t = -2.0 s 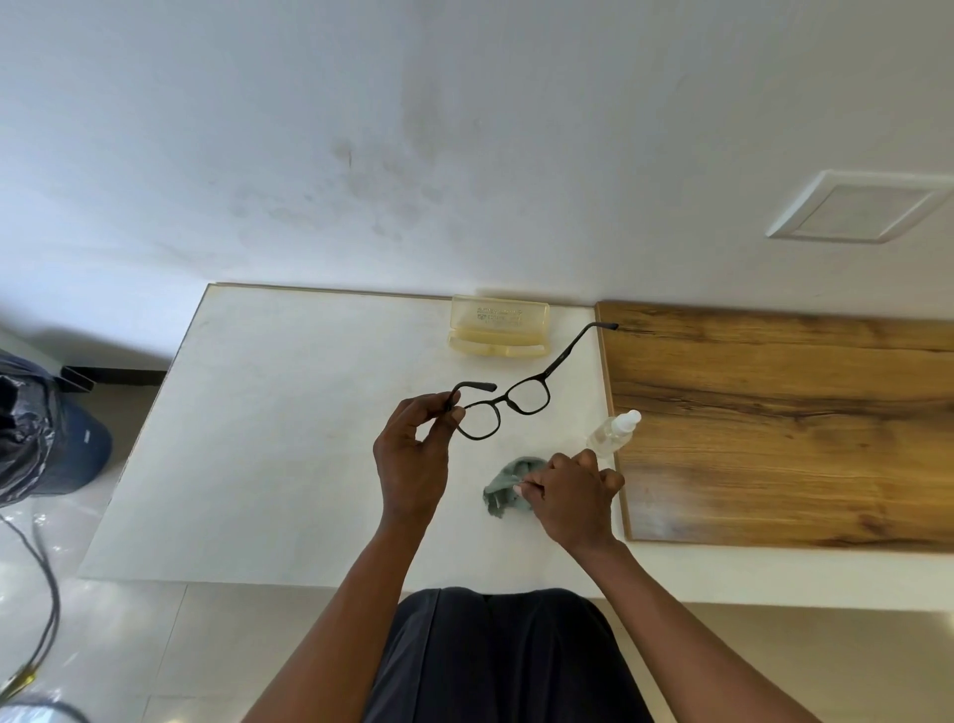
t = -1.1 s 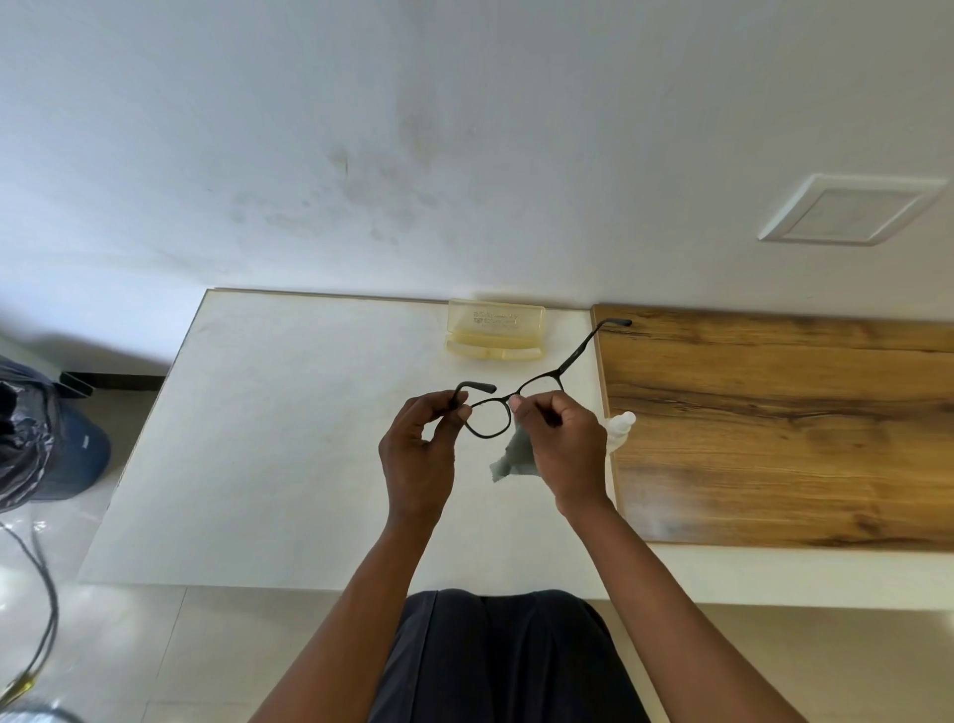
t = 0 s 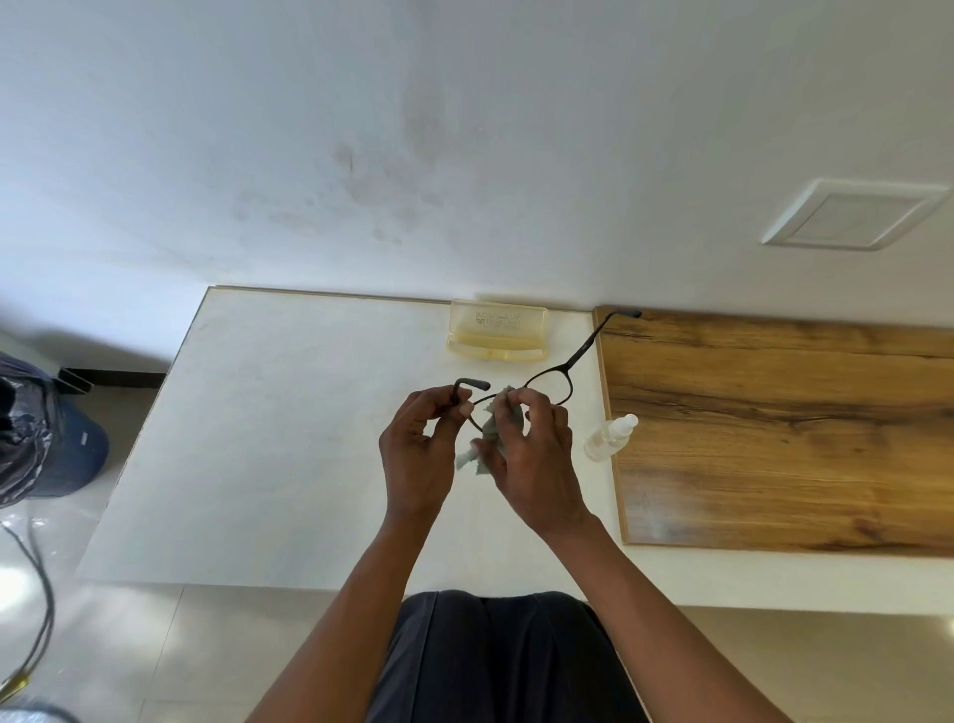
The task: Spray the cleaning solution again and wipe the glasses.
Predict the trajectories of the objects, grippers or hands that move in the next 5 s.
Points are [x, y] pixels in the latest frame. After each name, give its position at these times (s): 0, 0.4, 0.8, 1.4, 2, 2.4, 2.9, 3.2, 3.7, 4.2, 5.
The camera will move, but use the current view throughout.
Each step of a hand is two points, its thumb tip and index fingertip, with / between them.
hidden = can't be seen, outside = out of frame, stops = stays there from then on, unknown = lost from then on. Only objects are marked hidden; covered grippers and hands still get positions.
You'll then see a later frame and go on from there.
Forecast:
green cleaning cloth: [492, 432] [486, 432] [494, 445] [510, 407] [510, 409] [498, 422] [510, 426] [498, 451] [523, 422] [501, 425] [511, 413]
right hand: [477, 433]/[501, 400] [488, 425]/[477, 402] [501, 422]/[501, 419] [500, 437]/[491, 420] [502, 427]/[508, 401] [497, 441]/[488, 413] [504, 419]/[500, 414] [509, 412]/[509, 405] [493, 432]/[511, 400] [500, 427]/[496, 425] [488, 428]/[480, 405]

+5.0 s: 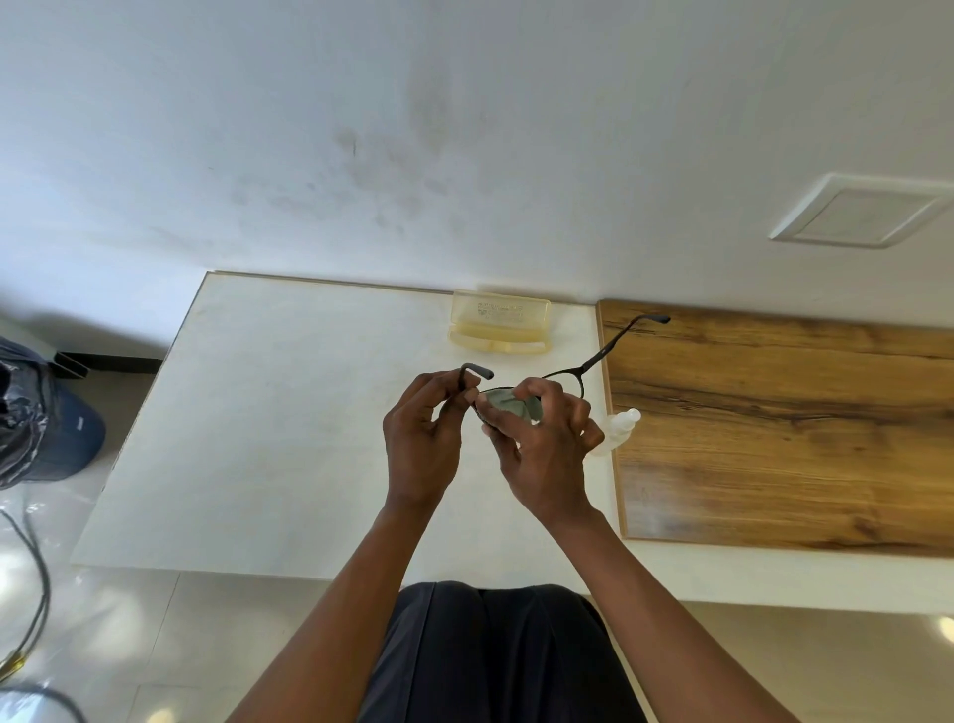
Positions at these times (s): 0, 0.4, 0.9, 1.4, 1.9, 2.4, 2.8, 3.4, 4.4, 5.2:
black-framed eyeglasses: [534, 386] [524, 390] [527, 386] [515, 392] [513, 390] [520, 400] stops
green cleaning cloth: [513, 405] [511, 416] [510, 407] [511, 447] [555, 426] [539, 440] [534, 439] [533, 437] [536, 423] [540, 421]
left hand: [465, 390]/[476, 383] [465, 398]/[471, 390] [466, 397]/[473, 388] [460, 397]/[464, 383] [460, 395]/[461, 385] [466, 403]/[469, 397] [462, 404]/[465, 398] [461, 406]/[466, 401] stops
right hand: [489, 420]/[482, 397] [499, 429]/[513, 404] [490, 424]/[479, 400] [516, 427]/[505, 419] [562, 390]/[562, 377] [551, 395]/[555, 395] [544, 419]/[556, 390] [541, 420]/[548, 386] [548, 417]/[538, 391] [555, 420]/[559, 391]

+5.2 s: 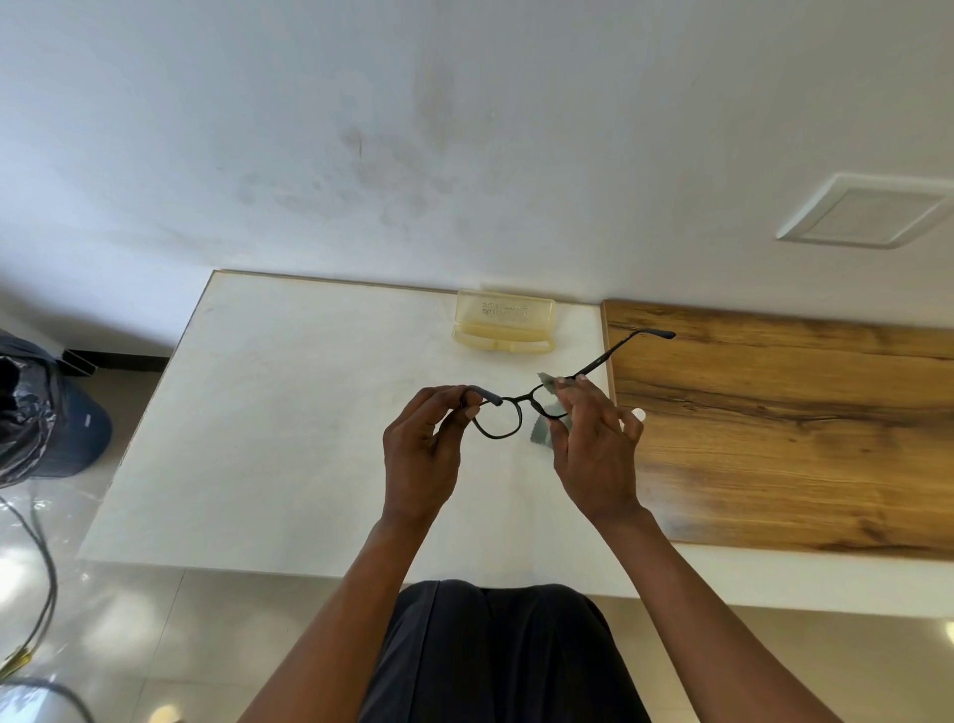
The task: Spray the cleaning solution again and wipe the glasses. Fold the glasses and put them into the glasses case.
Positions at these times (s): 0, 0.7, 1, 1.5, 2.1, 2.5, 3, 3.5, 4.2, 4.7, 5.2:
black-framed eyeglasses: [525, 400] [519, 399] [517, 401] [521, 404] [514, 408] [519, 408] [514, 406] [510, 406] [474, 388] [480, 391] [504, 409]
green cleaning cloth: [546, 420] [549, 411] [550, 413] [548, 414] [549, 423] [545, 416] [546, 423] [538, 419] [531, 454] [513, 459] [513, 459]
left hand: [467, 406]/[478, 398] [462, 402]/[473, 396] [461, 401]/[474, 394] [466, 405]/[480, 390] [457, 405]/[471, 395] [464, 408]/[474, 400] [457, 404]/[470, 397] [453, 399]/[458, 393] [411, 388]/[423, 374] [413, 388]/[418, 371] [437, 389]/[437, 369]
right hand: [560, 419]/[565, 390] [551, 416]/[553, 406] [551, 415]/[555, 405] [555, 424]/[557, 393] [556, 420]/[558, 424] [550, 429]/[542, 405] [545, 423]/[560, 420] [536, 432]/[542, 427] [530, 442]/[536, 430] [560, 393]/[569, 407] [569, 385]/[568, 370]

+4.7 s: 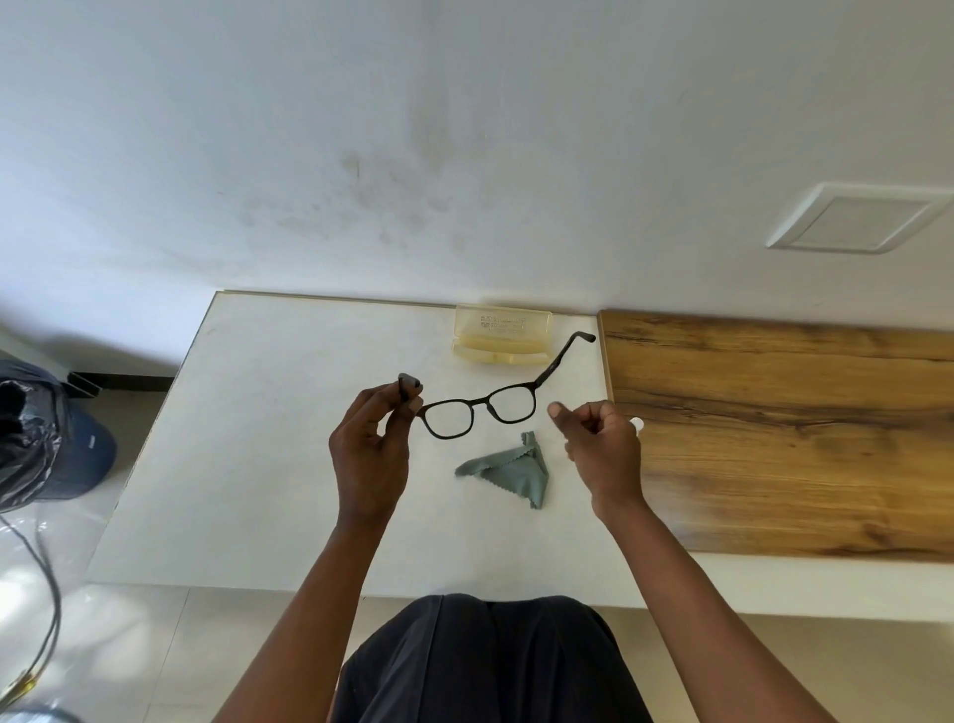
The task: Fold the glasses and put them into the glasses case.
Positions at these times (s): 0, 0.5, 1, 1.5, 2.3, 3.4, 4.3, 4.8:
black-framed eyeglasses: [479, 404] [503, 421] [517, 414] [521, 414] [513, 413] [520, 411] [512, 411] [500, 397]
left hand: [413, 403]/[417, 386] [436, 403]/[436, 384] [456, 404]/[458, 369] [454, 416]/[487, 386] [455, 408]/[456, 393] [474, 411]/[475, 398] [463, 390]/[469, 388] [450, 412]/[462, 408]
right hand: [558, 404]/[568, 418] [566, 396]/[565, 382] [584, 394]/[582, 379] [585, 396]/[585, 381] [579, 395]/[571, 371] [558, 405]/[549, 375] [497, 428]/[506, 387] [529, 405]/[534, 376]

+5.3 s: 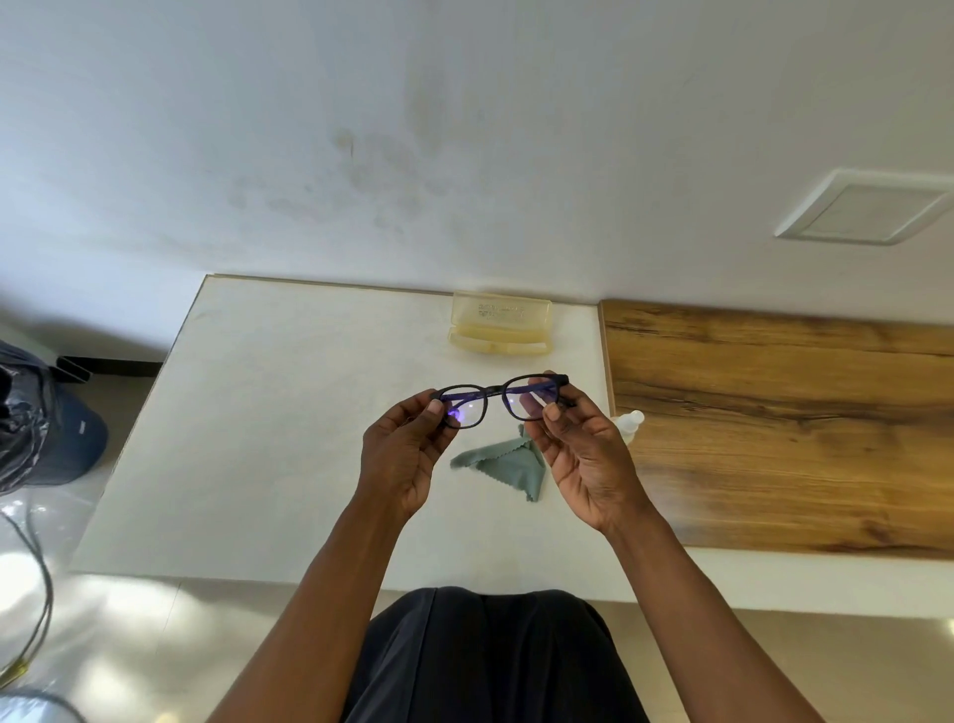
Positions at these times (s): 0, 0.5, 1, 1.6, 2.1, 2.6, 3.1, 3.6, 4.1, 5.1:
black-framed eyeglasses: [496, 397] [499, 414] [500, 393] [506, 329] [502, 324] [502, 340] [500, 347] [500, 348] [500, 347] [500, 335]
left hand: [438, 407]/[440, 396] [444, 422]/[442, 407] [453, 398]/[451, 386] [460, 322]/[452, 313] [455, 318]/[450, 306] [455, 331]/[453, 320] [456, 334]/[454, 329] [456, 344]/[456, 326] [460, 346]/[454, 329] [439, 325]/[443, 323]
right hand: [549, 416]/[540, 379] [522, 426]/[543, 388] [541, 392]/[545, 373] [550, 328]/[551, 320] [546, 319]/[553, 312] [533, 344]/[550, 325] [531, 350]/[544, 333] [532, 353]/[541, 344] [534, 355]/[544, 335] [552, 335]/[556, 326]

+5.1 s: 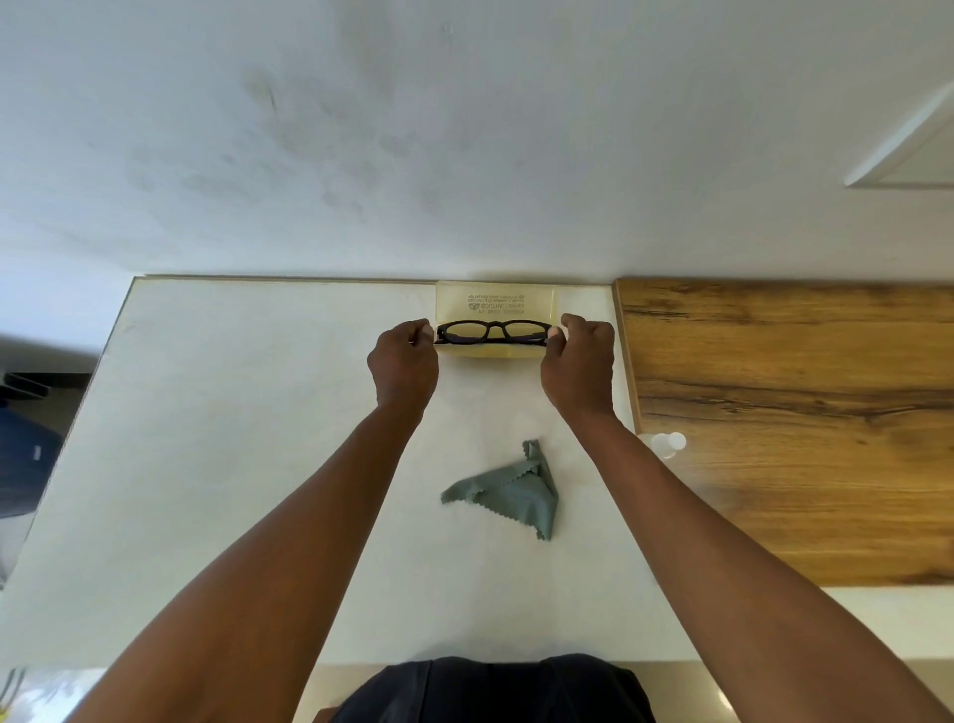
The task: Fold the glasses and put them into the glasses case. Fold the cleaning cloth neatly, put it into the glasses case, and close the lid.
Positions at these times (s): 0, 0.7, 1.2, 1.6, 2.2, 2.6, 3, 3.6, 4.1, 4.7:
green cleaning cloth: [511, 489] [520, 492] [520, 489] [518, 446] [518, 466] [509, 468] [493, 463] [488, 449] stops
left hand: [418, 325]/[423, 321] [504, 478]/[494, 461] [484, 454]/[490, 454] [504, 437]/[493, 414] [513, 459]/[510, 408] [466, 446]/[471, 452] [450, 413]/[453, 425] [435, 438]/[416, 431] [444, 468]/[437, 484] [451, 495]/[454, 491]
right hand: [559, 330]/[563, 316] [542, 455]/[528, 441] [534, 449]/[525, 451] [535, 410]/[520, 407] [528, 407]/[512, 422] [547, 416]/[538, 415] [543, 409]/[533, 400] [552, 435]/[551, 438] [537, 471]/[541, 481] [534, 480]/[538, 495]

